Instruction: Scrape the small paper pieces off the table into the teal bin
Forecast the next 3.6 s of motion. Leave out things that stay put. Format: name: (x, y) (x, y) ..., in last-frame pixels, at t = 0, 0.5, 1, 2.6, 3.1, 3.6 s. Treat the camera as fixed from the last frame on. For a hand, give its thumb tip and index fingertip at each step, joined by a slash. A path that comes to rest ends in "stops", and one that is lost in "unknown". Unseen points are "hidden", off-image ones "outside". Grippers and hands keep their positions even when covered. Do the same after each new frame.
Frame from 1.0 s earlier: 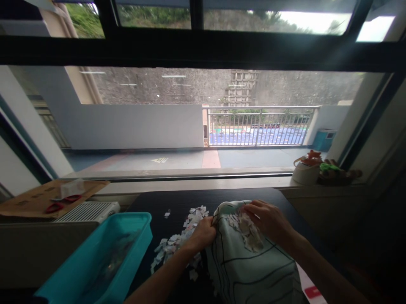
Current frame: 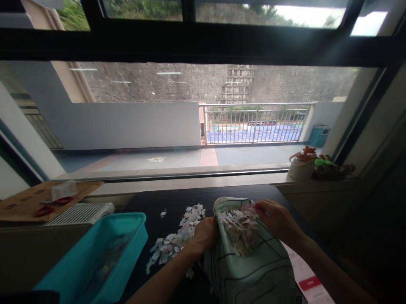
bin lined with green patterned cloth: (249, 248) (248, 248) (248, 248) (254, 253) (267, 246) (265, 248)
clear plastic scraper with red marking: (250, 210) (250, 207) (246, 217) (255, 220) (264, 211) (267, 208)
right hand: (258, 209)/(254, 210) (259, 208)/(256, 212) (255, 216)/(252, 223) (260, 217)/(260, 223) (272, 212)/(267, 212) (275, 211)/(269, 210)

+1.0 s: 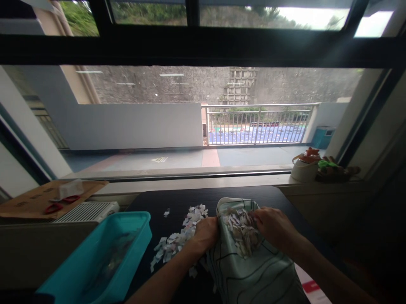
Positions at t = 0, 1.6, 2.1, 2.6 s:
bin lined with green patterned cloth: (251, 248) (257, 253) (270, 246) (268, 248)
clear plastic scraper with red marking: (249, 217) (258, 220) (268, 212) (270, 208)
left hand: (222, 230)/(220, 224) (223, 211)/(223, 208) (227, 198)/(234, 202) (220, 239)/(222, 232)
right hand: (258, 216)/(255, 223) (263, 218)/(263, 223) (276, 212)/(270, 213) (278, 211)/(272, 210)

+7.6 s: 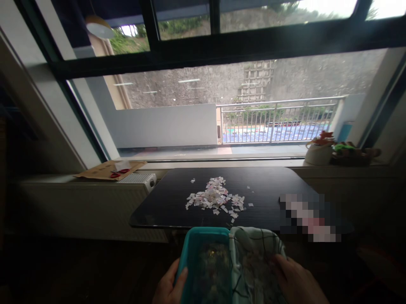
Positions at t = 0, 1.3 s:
right hand: (278, 265)/(270, 270) (277, 256)/(272, 263)

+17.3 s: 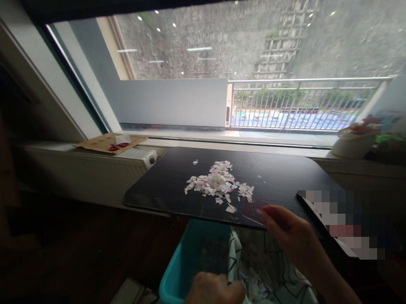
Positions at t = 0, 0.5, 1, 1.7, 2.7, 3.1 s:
teal plastic bin: (199, 256) (198, 255) (198, 255) (199, 256) (177, 256) (188, 255)
bin lined with green patterned cloth: (265, 267) (262, 264) (263, 263) (263, 266) (242, 261) (253, 263)
clear plastic scraper with red marking: (253, 212) (238, 202) (240, 200) (233, 201) (234, 213) (241, 210)
white paper scrap: (231, 209) (231, 209) (231, 209) (231, 209) (227, 223) hidden
left hand: outside/(229, 298) outside/(228, 299) outside/(230, 300) outside/(232, 300) (208, 302)/(207, 297) outside/(219, 297)
right hand: (264, 216)/(261, 213) (243, 203)/(241, 199) (246, 202)/(244, 198) (242, 203)/(237, 200) (242, 213)/(238, 212) (249, 213)/(245, 208)

